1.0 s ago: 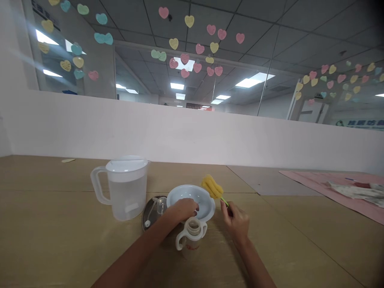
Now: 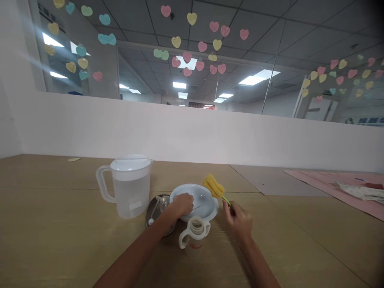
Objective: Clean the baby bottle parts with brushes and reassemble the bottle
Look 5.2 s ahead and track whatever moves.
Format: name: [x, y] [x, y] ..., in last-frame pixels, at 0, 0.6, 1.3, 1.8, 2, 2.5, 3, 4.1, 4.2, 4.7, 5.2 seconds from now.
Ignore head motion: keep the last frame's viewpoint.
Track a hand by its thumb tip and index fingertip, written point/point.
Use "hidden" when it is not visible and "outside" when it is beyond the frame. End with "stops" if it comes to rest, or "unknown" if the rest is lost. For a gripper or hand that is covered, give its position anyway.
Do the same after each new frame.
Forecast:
yellow sponge brush with green handle: [220, 194] [221, 194] [221, 199] [217, 198] [219, 199] [220, 195] [218, 196] [221, 194] [217, 197] [227, 185] [216, 192]
baby bottle with white handles: [196, 234] [196, 234] [196, 234] [196, 234] [196, 234] [196, 234] [196, 234] [196, 234] [198, 239] [206, 209] [194, 177]
white screw collar ring: hidden [200, 178] [203, 183] [198, 185] [199, 185] [162, 209] [163, 225] stops
right hand: [225, 203]/[228, 211] [223, 202]/[228, 212] [226, 204]/[230, 213] [223, 205]/[225, 213] [223, 205]/[226, 213] [224, 203]/[228, 212] [223, 203]/[228, 213] [230, 208]/[227, 208] [231, 210]/[226, 206] [233, 203]/[233, 195] [228, 207]/[225, 196]

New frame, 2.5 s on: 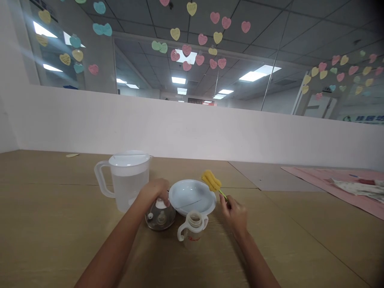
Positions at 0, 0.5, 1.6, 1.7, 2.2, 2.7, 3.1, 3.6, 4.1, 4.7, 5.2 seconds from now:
yellow sponge brush with green handle: [218, 189] [216, 190] [218, 189] [215, 191] [224, 179] [214, 186] [202, 189] [219, 181] [214, 197] stops
baby bottle with white handles: [194, 228] [194, 228] [194, 228] [196, 232] [204, 203] [192, 173] [188, 174] [182, 168] [211, 222] [200, 229] [200, 229]
white screw collar ring: [161, 203] [162, 219] stops
right hand: [221, 198]/[225, 206] [221, 198]/[225, 207] [227, 202]/[224, 202] [228, 204]/[223, 200] [230, 198]/[230, 190] [226, 201]/[222, 191] [213, 202]/[211, 194] [230, 197]/[230, 196] [223, 215]/[225, 216] [197, 204]/[194, 204] [191, 204]/[188, 205]

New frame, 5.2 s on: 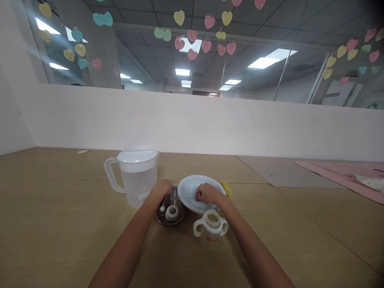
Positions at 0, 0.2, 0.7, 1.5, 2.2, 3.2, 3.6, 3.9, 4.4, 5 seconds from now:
silicone nipple with straw: [166, 196] [166, 197] [185, 162] [199, 195] [202, 198] [199, 201] [198, 203] [200, 200] [203, 196] [199, 200]
thin wire straw brush: hidden hidden [219, 148] [208, 165] [209, 178] hidden hidden hidden [207, 188] [206, 186]
left hand: [172, 194]/[171, 195] [172, 193]/[172, 189] [187, 166]/[185, 169] [200, 199]/[199, 203] [201, 201]/[199, 207] [199, 203]/[198, 209] [198, 202]/[200, 210] [200, 202]/[200, 209] stops
right hand: [200, 199]/[197, 200] [204, 188]/[202, 189] [218, 159]/[216, 165] [205, 178]/[205, 187] [209, 186]/[207, 192] [200, 200]/[206, 214] [205, 203]/[206, 213] [204, 197]/[209, 206] [210, 184]/[216, 198] [218, 176]/[217, 168]

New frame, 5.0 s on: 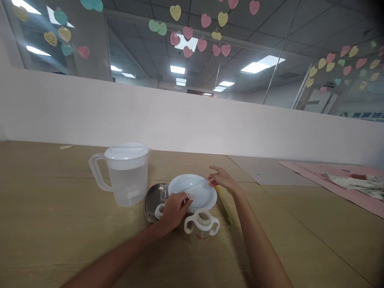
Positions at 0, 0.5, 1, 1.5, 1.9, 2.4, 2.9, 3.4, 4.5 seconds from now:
baby bottle with white handles: [202, 226] [202, 226] [205, 225] [205, 226] [189, 225] [187, 229] stops
white screw collar ring: [160, 211] [160, 211] [160, 211] [160, 211] [160, 211] [162, 210] [163, 200] [162, 205] [184, 210]
silicone nipple with straw: [190, 198] [186, 182] [203, 184] [186, 199] [200, 169] [186, 182] [189, 206] hidden hidden
thin wire straw brush: [197, 184] [193, 190] [188, 197] [188, 197] [188, 197] hidden hidden hidden hidden
left hand: [192, 198]/[189, 206] [191, 188]/[190, 199] [212, 219]/[208, 194] [210, 233]/[199, 207] [193, 232]/[182, 206] [164, 206]/[164, 205] [158, 198]/[157, 199] [155, 200]/[155, 206] [188, 234]/[180, 204]
right hand: [208, 175]/[208, 166] [185, 190]/[181, 179] [208, 188]/[200, 183] [191, 204]/[180, 199] [197, 175]/[191, 164] [187, 190]/[177, 180] [186, 221]/[187, 203] [157, 215]/[157, 208] [179, 208]/[182, 201]

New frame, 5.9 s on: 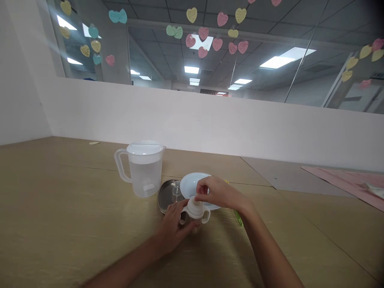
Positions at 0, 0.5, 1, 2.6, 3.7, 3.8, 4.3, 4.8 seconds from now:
right hand: [196, 199]/[201, 199] [203, 198]/[191, 201] [207, 199]/[196, 209] [196, 199]/[184, 184] [193, 199]/[183, 189] [193, 199]/[183, 190] [191, 199]/[185, 195] [190, 202]/[185, 199]

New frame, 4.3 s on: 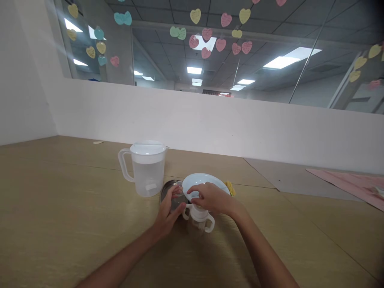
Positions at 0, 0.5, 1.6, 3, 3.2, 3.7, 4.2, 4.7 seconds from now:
clear bottle cap: [178, 192] [178, 192] [173, 197] [203, 188] [205, 189] [200, 199] stops
left hand: [184, 205]/[180, 187] [182, 207]/[183, 200] [174, 200]/[174, 192] [197, 226]/[196, 201] [196, 223]/[193, 203] [195, 219]/[195, 204] [195, 221]/[191, 197] [196, 219]/[195, 203]
right hand: [194, 200]/[187, 195] [193, 202]/[187, 199] [190, 207]/[187, 199] [203, 196]/[200, 180] [206, 200]/[200, 180] [203, 210]/[193, 192] [204, 213]/[192, 201] [204, 213]/[191, 199]

